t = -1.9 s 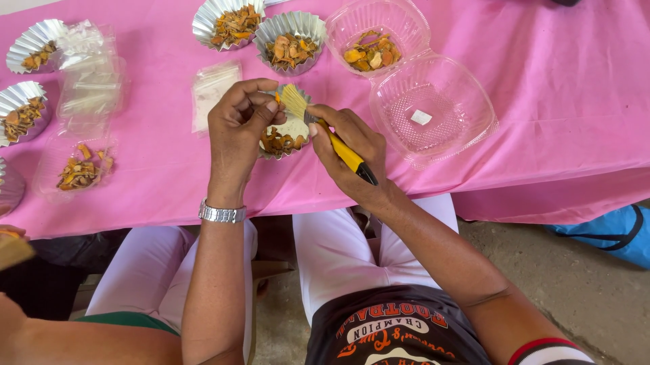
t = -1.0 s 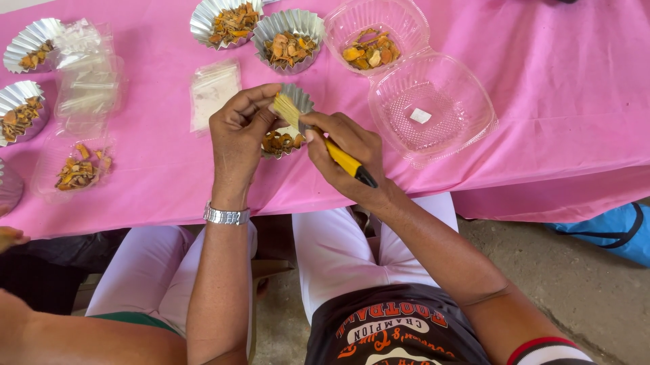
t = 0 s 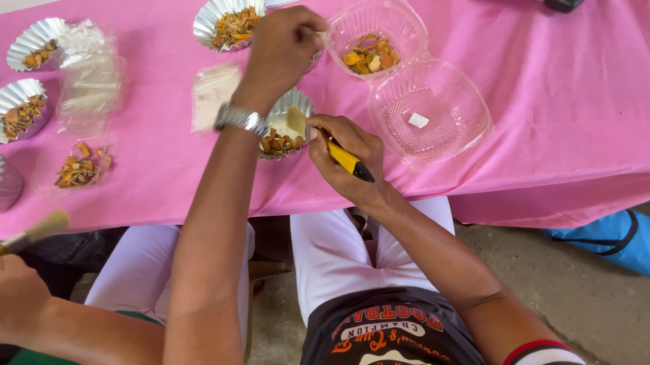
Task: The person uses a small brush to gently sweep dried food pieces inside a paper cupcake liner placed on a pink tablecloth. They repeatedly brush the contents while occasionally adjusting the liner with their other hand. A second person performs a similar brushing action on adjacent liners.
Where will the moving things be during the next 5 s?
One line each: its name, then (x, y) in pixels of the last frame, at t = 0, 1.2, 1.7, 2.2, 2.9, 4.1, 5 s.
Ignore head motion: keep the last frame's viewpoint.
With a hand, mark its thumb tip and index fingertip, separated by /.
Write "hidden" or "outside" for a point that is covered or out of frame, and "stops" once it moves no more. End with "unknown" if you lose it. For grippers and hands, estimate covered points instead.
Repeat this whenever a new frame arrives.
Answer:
left hand: (315, 35)/(330, 31) (266, 141)/(272, 140) (276, 129)/(279, 127) (271, 114)/(277, 105) (274, 114)/(278, 108) (276, 112)/(274, 104) (270, 114)/(264, 114)
right hand: (320, 132)/(311, 121) (330, 129)/(326, 109) (327, 131)/(325, 111) (321, 132)/(317, 115) (315, 135)/(307, 119) (312, 136)/(301, 122) (314, 138)/(304, 125)

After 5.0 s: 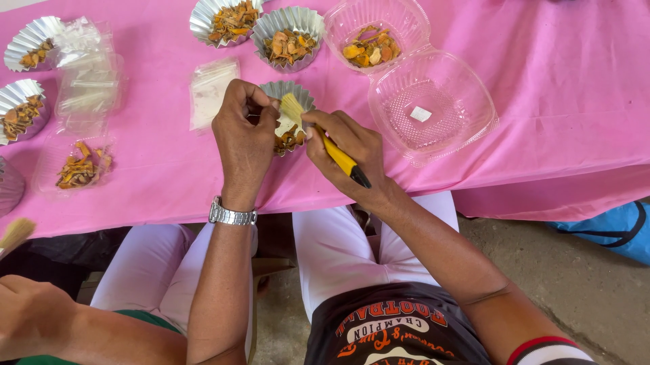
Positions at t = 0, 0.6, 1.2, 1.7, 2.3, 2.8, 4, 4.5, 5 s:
yellow and black handled brush: (324, 141) (322, 134) (326, 132) (328, 136) (332, 141) (346, 137) (318, 170) (325, 162) (331, 152)
small orange dried food piece: hidden hidden (281, 98) hidden hidden hidden (340, 39) hidden hidden
left hand: (269, 105)/(262, 105) (266, 107)/(267, 106) (266, 102)/(267, 96) (277, 102)/(278, 96) (286, 104)/(292, 100) (284, 100)/(292, 95) (317, 40)/(336, 44) (313, 24)/(324, 16) (279, 148)/(278, 145)
right hand: (313, 128)/(303, 115) (311, 126)/(302, 113) (313, 120)/(308, 107) (316, 125)/(309, 111) (319, 129)/(314, 115) (331, 119)/(327, 105) (304, 154)/(297, 143) (315, 151)/(309, 135) (321, 142)/(317, 121)

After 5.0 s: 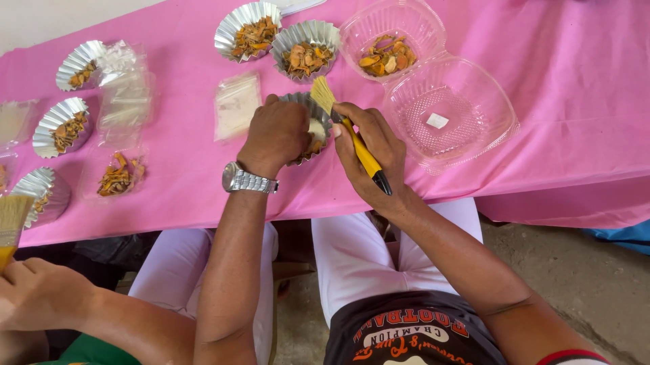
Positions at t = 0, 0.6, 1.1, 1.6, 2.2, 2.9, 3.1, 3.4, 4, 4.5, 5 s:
yellow and black handled brush: (351, 135) (350, 135) (338, 148) (343, 144) (348, 143) (349, 141) (332, 148) (334, 149) (340, 147) (343, 151) (352, 138)
left hand: (302, 139)/(302, 137) (297, 122)/(295, 120) (293, 116)/(297, 99) (293, 119)/(298, 102) (290, 118)/(294, 95) (289, 112)/(292, 111) (286, 112)/(290, 114) (285, 110)/(288, 113) (334, 62)/(338, 60) (361, 46)/(373, 56) (292, 111)/(304, 116)
right hand: (341, 125)/(338, 106) (337, 127)/(333, 106) (328, 139)/(320, 125) (330, 134)/(321, 117) (339, 129)/(331, 114) (338, 128)/(331, 112) (320, 138)/(312, 124) (321, 140)/(314, 124) (332, 134)/(324, 123) (333, 134)/(326, 124) (342, 129)/(340, 109)

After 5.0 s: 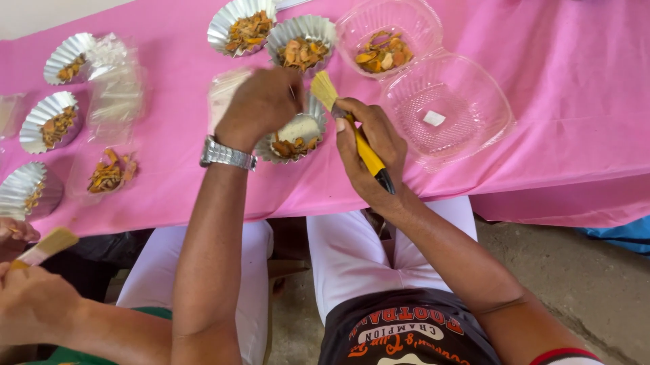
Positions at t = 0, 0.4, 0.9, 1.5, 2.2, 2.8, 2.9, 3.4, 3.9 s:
yellow and black handled brush: (353, 132) (349, 137) (341, 142) (338, 144) (338, 143) (338, 144) (333, 146) (340, 144) (340, 143)
left hand: (291, 106)/(304, 111) (297, 142)/(298, 145) (290, 115)/(287, 118) (291, 116)/(287, 115) (293, 112)/(293, 95) (289, 112)/(290, 98) (290, 114)/(290, 100) (282, 111)/(282, 93) (278, 116)/(281, 104)
right hand: (343, 122)/(342, 102) (341, 122)/(334, 106) (329, 130)/(323, 116) (325, 132)/(316, 117) (325, 133)/(318, 117) (327, 133)/(316, 119) (322, 139)/(313, 128) (330, 130)/(320, 118) (330, 130)/(322, 116)

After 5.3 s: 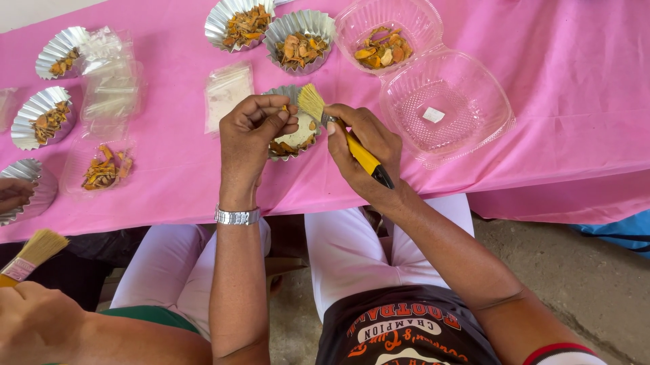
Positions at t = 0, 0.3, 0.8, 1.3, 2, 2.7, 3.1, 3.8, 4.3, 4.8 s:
yellow and black handled brush: (345, 136) (337, 142) (337, 140) (338, 144) (337, 144) (346, 143) (337, 146) (327, 146) (339, 142) (348, 147)
left hand: (286, 113)/(288, 101) (289, 115)/(290, 102) (290, 117)/(290, 99) (288, 114)/(289, 100) (286, 116)/(288, 101) (286, 112)/(285, 105) (286, 113)/(288, 108) (281, 110)/(284, 103) (312, 59)/(315, 52) (359, 42)/(370, 46)
right hand: (335, 123)/(327, 109) (326, 131)/(317, 117) (327, 129)/(317, 115) (326, 131)/(316, 117) (325, 132)/(316, 121) (335, 128)/(326, 116) (322, 134)/(316, 121) (316, 138)/(309, 127) (331, 131)/(324, 118) (339, 131)/(333, 121)

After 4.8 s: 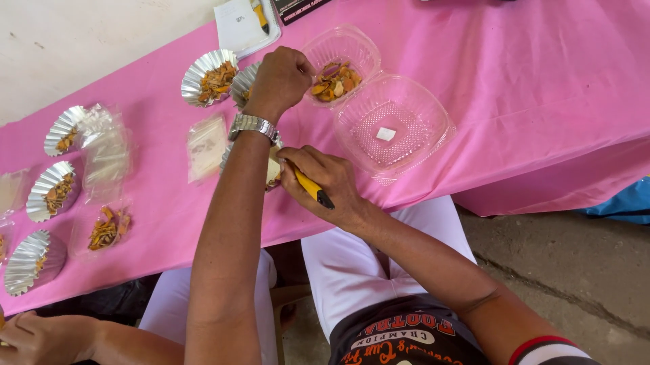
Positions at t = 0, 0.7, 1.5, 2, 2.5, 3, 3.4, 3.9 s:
yellow and black handled brush: (299, 176) (297, 155) (289, 164) (272, 176) (277, 181) (272, 183) (282, 180) (278, 184)
small orange dried food piece: hidden hidden hidden (242, 147) (234, 150) (233, 154) (232, 154) (239, 161)
left hand: (307, 78)/(318, 80) (269, 165)/(272, 160) (256, 148)/(257, 144) (241, 152)/(237, 144) (231, 154)/(226, 148) (232, 157)/(223, 153) (232, 158)/(225, 150) (241, 162)/(239, 152)
right hand: (288, 163)/(280, 156) (290, 153)/(287, 130) (280, 157)/(274, 139) (260, 172)/(249, 157) (264, 171)/(254, 162) (260, 176)/(249, 171) (270, 167)/(258, 162) (264, 174)/(254, 165)

